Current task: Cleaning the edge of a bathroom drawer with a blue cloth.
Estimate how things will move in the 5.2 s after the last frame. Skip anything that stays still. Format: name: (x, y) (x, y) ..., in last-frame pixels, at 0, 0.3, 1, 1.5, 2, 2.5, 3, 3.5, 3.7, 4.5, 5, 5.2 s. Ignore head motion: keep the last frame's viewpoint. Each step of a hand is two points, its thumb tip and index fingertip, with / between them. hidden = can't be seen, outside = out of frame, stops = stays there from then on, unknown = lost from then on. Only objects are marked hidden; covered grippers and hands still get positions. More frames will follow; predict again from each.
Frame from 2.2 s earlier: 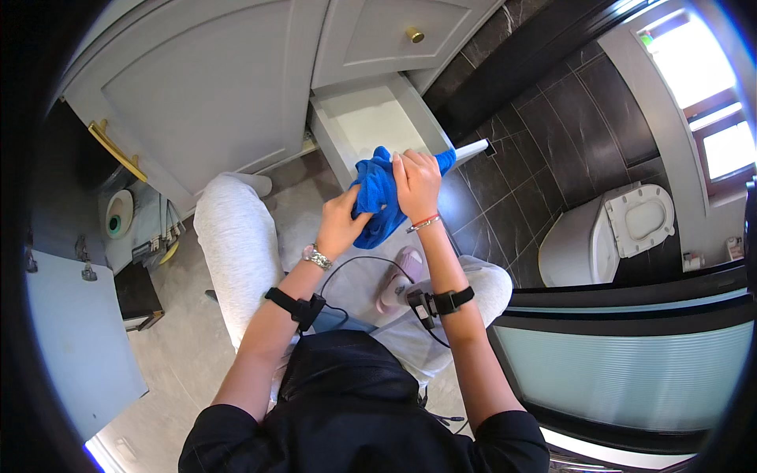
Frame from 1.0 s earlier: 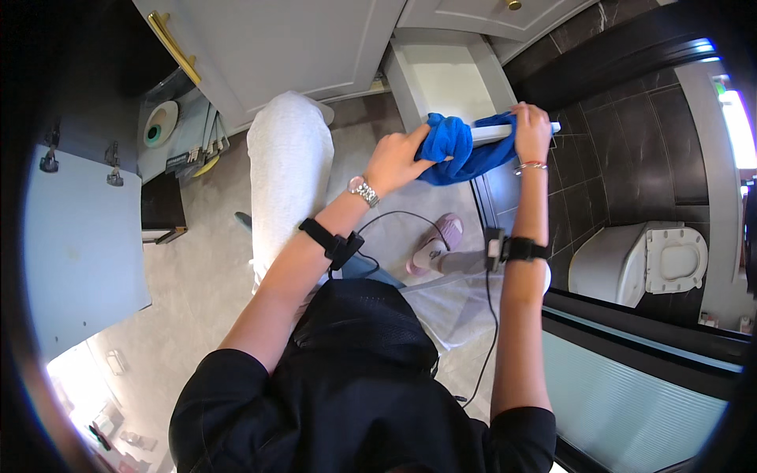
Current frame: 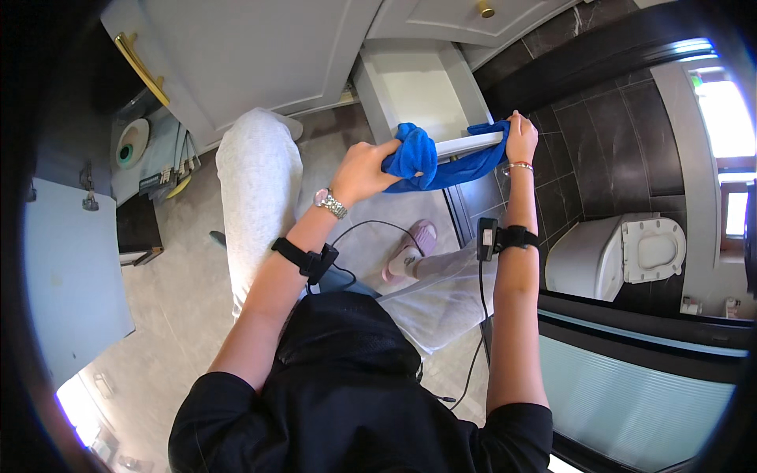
blue cloth: (428, 164) (420, 162) (424, 165) (399, 165) (415, 169) (398, 168) (418, 165) (406, 165) (418, 163) (402, 165) (404, 168) (394, 162)
left hand: (411, 170)/(398, 153) (402, 170)/(396, 147) (396, 171)/(396, 153) (396, 174)/(394, 146) (399, 173)/(391, 151) (399, 175)/(388, 159) (402, 171)/(390, 153) (405, 178)/(393, 154) (405, 174)/(392, 153) (397, 175)/(390, 155) (382, 172)/(385, 153) (383, 172)/(385, 154)
right hand: (513, 107)/(503, 117) (470, 115)/(470, 124) (506, 109)/(501, 121) (422, 124)/(425, 140) (497, 108)/(494, 122) (426, 124)/(425, 136) (500, 111)/(496, 124) (440, 127)/(440, 133) (486, 115)/(486, 126) (452, 122)/(452, 132) (485, 114)/(484, 126) (435, 124)/(435, 133)

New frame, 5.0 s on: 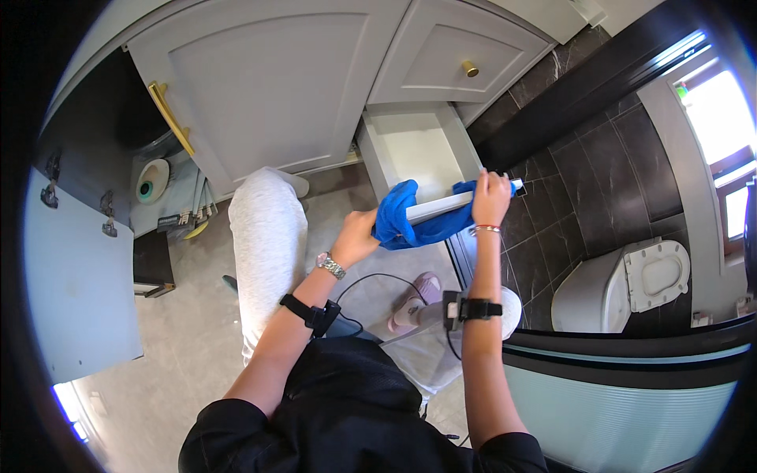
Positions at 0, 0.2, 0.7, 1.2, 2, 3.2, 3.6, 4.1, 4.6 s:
blue cloth: (409, 223) (400, 218) (415, 222) (415, 224) (426, 226) (422, 218) (429, 216) stops
left hand: (389, 227)/(392, 210) (390, 227)/(392, 211) (394, 228)/(391, 210) (394, 227)/(391, 211) (401, 229)/(405, 204) (407, 218)/(405, 203) (407, 217)/(401, 205) (413, 220)/(406, 204) (417, 222)/(408, 207)
right hand: (482, 169)/(483, 180) (436, 182)/(437, 190) (495, 170)/(494, 176) (470, 173)/(471, 185) (489, 167)/(491, 179) (434, 187)/(440, 194) (497, 173)/(497, 178) (479, 176)/(481, 181) (456, 182)/(458, 188)

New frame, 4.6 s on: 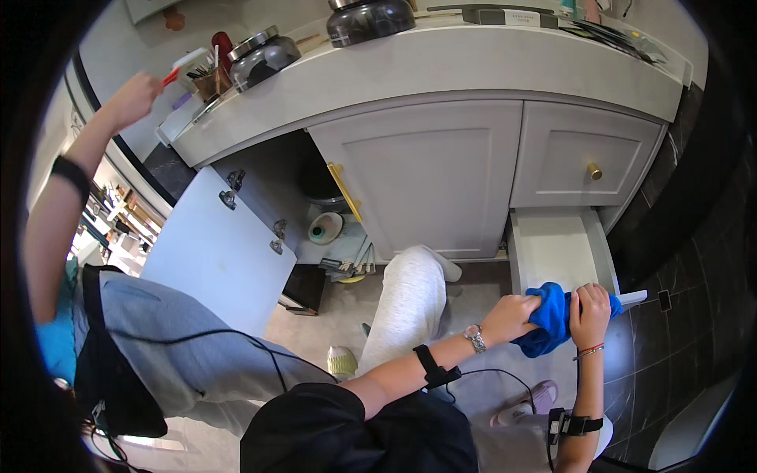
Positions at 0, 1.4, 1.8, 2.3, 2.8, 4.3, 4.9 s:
left hand: (539, 323)/(534, 307) (537, 322)/(532, 306) (535, 323)/(534, 308) (530, 320)/(528, 309) (527, 318)/(528, 305) stops
right hand: (580, 288)/(582, 295) (587, 287)/(592, 288) (601, 289)/(602, 287) (605, 291)/(612, 291) (556, 293)/(565, 295) (560, 302)/(568, 286) (614, 289)/(615, 287)

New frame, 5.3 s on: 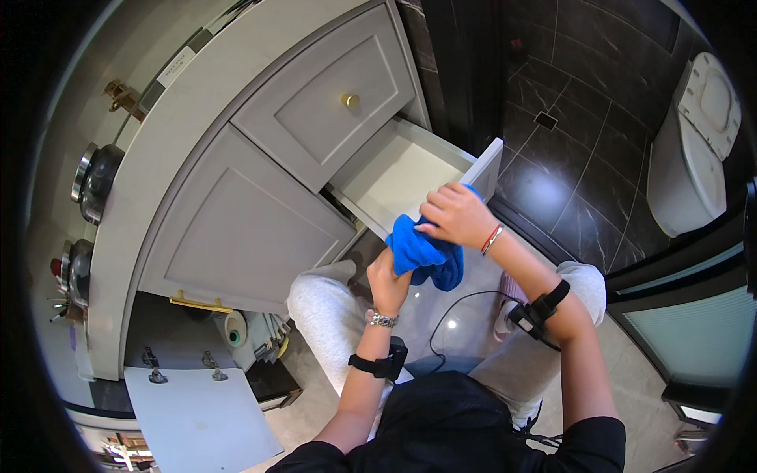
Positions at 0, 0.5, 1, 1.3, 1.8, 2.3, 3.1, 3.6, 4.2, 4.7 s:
blue cloth: (426, 250) (431, 247) (438, 244) (420, 245) (420, 255) (420, 259) (443, 249) (436, 248) (446, 243) (442, 245)
left hand: (412, 258)/(403, 248) (415, 259)/(402, 254) (421, 255)/(408, 245) (424, 256)/(407, 237) (239, 278)/(216, 286) (232, 290)/(207, 300) (442, 237)/(421, 229) (432, 242)/(409, 238) stops
right hand: (423, 221)/(431, 208) (441, 194)/(446, 192) (456, 171)/(467, 167) (406, 244)/(410, 219) (416, 227)/(419, 213) (418, 225)/(424, 210) (433, 192)/(446, 193) (431, 201)/(443, 194) (459, 163)/(474, 162) (445, 185)/(460, 176)

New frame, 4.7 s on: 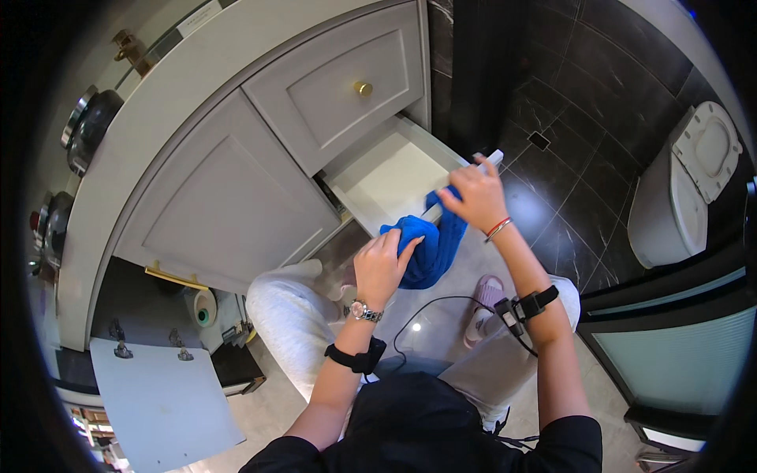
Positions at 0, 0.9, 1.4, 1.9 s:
right hand: (441, 188)/(456, 181) (468, 166)/(478, 162) (423, 214)/(435, 199) (457, 169)/(469, 173)

